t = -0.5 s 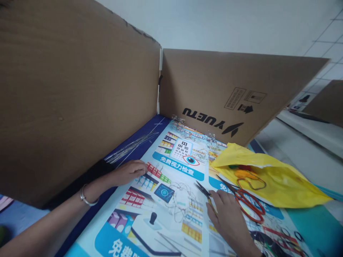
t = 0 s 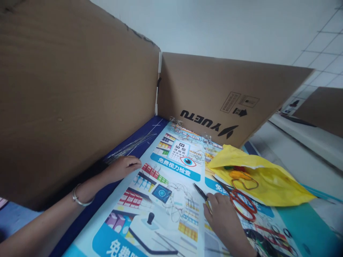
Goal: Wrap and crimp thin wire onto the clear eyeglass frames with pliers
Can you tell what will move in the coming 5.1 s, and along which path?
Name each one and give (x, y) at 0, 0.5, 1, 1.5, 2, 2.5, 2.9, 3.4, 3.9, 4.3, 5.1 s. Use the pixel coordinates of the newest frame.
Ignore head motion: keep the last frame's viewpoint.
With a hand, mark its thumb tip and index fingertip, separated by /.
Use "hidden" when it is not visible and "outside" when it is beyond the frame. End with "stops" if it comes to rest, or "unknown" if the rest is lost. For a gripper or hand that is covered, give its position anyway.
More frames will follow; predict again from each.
yellow-handled pliers: (205, 197) (209, 196) (212, 182) (215, 181) (212, 182) (210, 186) (210, 182) (211, 181) (212, 179) (213, 180) (211, 183)
thin silver wire: hidden (170, 148) (199, 170) (205, 178) (204, 180) (202, 184) (203, 182) (202, 181) (202, 180) (202, 183) (200, 180)
left hand: (141, 165)/(142, 169) (167, 152)/(166, 157) (196, 172)/(193, 180) (204, 172)/(204, 179) (203, 179)/(202, 182) (202, 179)/(201, 184) (204, 178)/(203, 183) (201, 176)/(200, 182) (200, 179)/(199, 184) (202, 181)/(201, 188) (201, 175)/(198, 180)
right hand: (207, 203)/(207, 198) (213, 201)/(212, 204) (204, 188)/(205, 189) (207, 184)/(207, 187) (205, 188)/(206, 191) (203, 190)/(204, 194) (203, 187)/(204, 192) (204, 185)/(203, 187) (207, 183)/(205, 185) (207, 183)/(206, 185) (204, 186)/(203, 187)

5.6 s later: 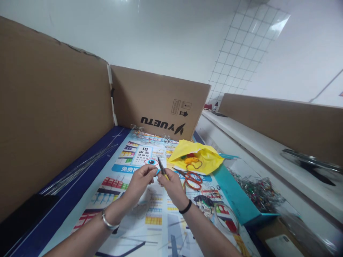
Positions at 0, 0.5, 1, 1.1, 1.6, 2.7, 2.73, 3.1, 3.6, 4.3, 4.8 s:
yellow-handled pliers: (163, 171) (162, 170) (155, 183) (156, 182) (157, 183) (159, 185) (159, 184) (162, 183) (161, 182) stops
thin silver wire: (158, 173) (156, 172) (149, 166) (149, 165) (151, 166) (151, 169) (151, 169) (152, 169) (153, 168) stops
left hand: (157, 170)/(158, 172) (155, 169)/(155, 171) (147, 160)/(148, 164) (146, 161)/(147, 165) (147, 162)/(148, 165) (152, 165)/(149, 168) (152, 165)/(149, 168) (152, 163)/(149, 166) (153, 165)/(149, 167) (154, 165)/(154, 168) (151, 165)/(154, 162)
right hand: (159, 175)/(159, 178) (159, 174)/(158, 178) (156, 186)/(152, 195) (156, 187)/(153, 196) (156, 188)/(154, 197) (155, 189)/(157, 197) (155, 189)/(157, 197) (159, 187)/(160, 190) (158, 187)/(161, 194) (159, 187)/(158, 198) (160, 187)/(156, 197)

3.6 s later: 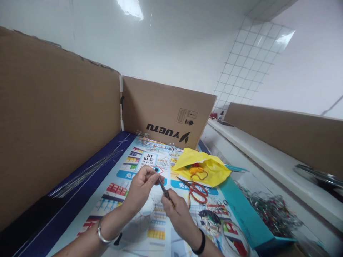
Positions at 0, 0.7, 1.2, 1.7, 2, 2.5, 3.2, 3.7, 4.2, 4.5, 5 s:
yellow-handled pliers: (166, 193) (165, 193) (163, 192) (166, 191) (170, 187) (175, 185) (176, 184) (163, 194) stops
thin silver wire: (159, 178) (160, 179) (160, 176) (163, 176) (159, 174) (166, 187) (165, 182) (159, 178) (160, 178) (160, 177) (158, 182)
left hand: (159, 174)/(155, 176) (160, 175)/(160, 177) (156, 174)/(160, 171) (159, 180)/(164, 178) (157, 173)/(159, 178) (164, 186)/(165, 191) (163, 180)/(162, 186) (156, 175)/(159, 177) (157, 177)/(160, 178) (158, 177)/(160, 178) (159, 176)/(156, 178)
right hand: (163, 198)/(166, 205) (164, 198)/(163, 210) (165, 198)/(160, 208) (170, 192)/(163, 203) (172, 190)/(166, 200) (169, 189)/(169, 192) (171, 188)/(170, 194) (162, 199)/(159, 209) (163, 198)/(159, 209) (163, 197)/(160, 209) (162, 199)/(165, 209)

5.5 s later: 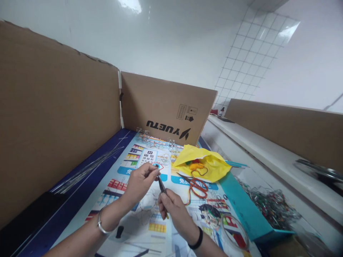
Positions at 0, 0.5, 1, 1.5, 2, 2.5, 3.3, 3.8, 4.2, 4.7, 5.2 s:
thin silver wire: (159, 175) (160, 173) (158, 175) (156, 177) (159, 173) (159, 173) (154, 171) (159, 174) (158, 175) (156, 178) (154, 183)
left hand: (158, 170)/(158, 174) (159, 172)/(159, 174) (158, 174)/(159, 173) (158, 175)/(154, 173) (159, 172)/(157, 173) (160, 173)/(157, 174) (154, 169)/(152, 168) (158, 173)/(156, 174) (157, 173)/(156, 175) (155, 175)/(155, 176) (154, 179)/(155, 180)
right hand: (161, 193)/(159, 203) (163, 192)/(159, 204) (162, 193)/(162, 205) (161, 195)/(162, 205) (163, 192)/(161, 203) (164, 191)/(160, 204) (158, 199)/(162, 210) (163, 193)/(162, 204) (162, 193)/(162, 205) (162, 196)/(168, 205) (163, 199)/(167, 206)

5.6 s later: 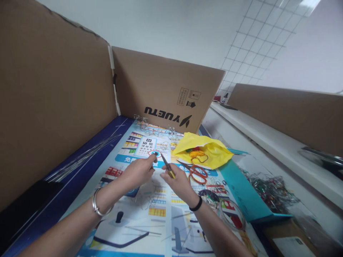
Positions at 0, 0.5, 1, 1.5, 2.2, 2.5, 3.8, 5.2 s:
yellow-handled pliers: (168, 167) (166, 165) (167, 168) (167, 168) (167, 168) (166, 169) (167, 170) (161, 174)
thin silver wire: (159, 163) (158, 166) (153, 172) (152, 171) (147, 174) (147, 176) (150, 181) (151, 182)
left hand: (150, 168)/(156, 162) (154, 171)/(159, 165) (145, 172)/(145, 176) (142, 171)/(142, 174) (136, 170)/(138, 173) (134, 177)/(137, 178) (143, 183)/(141, 181) (143, 186)/(149, 183)
right hand: (163, 174)/(163, 170) (162, 170)/(161, 172) (162, 172)/(162, 174) (162, 173)/(162, 174) (161, 172)/(161, 175) (160, 173)/(160, 176) (162, 174)/(161, 177) (156, 180)/(155, 182)

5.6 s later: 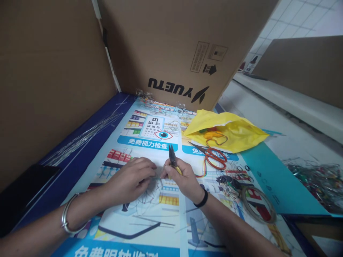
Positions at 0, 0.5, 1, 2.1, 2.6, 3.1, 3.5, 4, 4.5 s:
yellow-handled pliers: (173, 160) (171, 163) (174, 167) (175, 163) (174, 168) (169, 172) stops
thin silver wire: (159, 173) (156, 174) (156, 177) (157, 176) (159, 175) (158, 178) stops
left hand: (147, 178)/(156, 181) (146, 174)/(148, 179) (148, 173)/(150, 176) (146, 177)/(152, 179) (147, 180)/(153, 183) (150, 184)/(154, 187) (150, 183)/(153, 186) (152, 186)/(157, 187) (152, 180)/(152, 186)
right hand: (167, 168)/(165, 168) (165, 170)/(164, 172) (168, 173)/(166, 176) (168, 170)/(167, 173) (166, 173)/(165, 173) (163, 177)/(161, 178) (163, 177)/(162, 179) (162, 177)/(161, 179) (163, 177)/(162, 176)

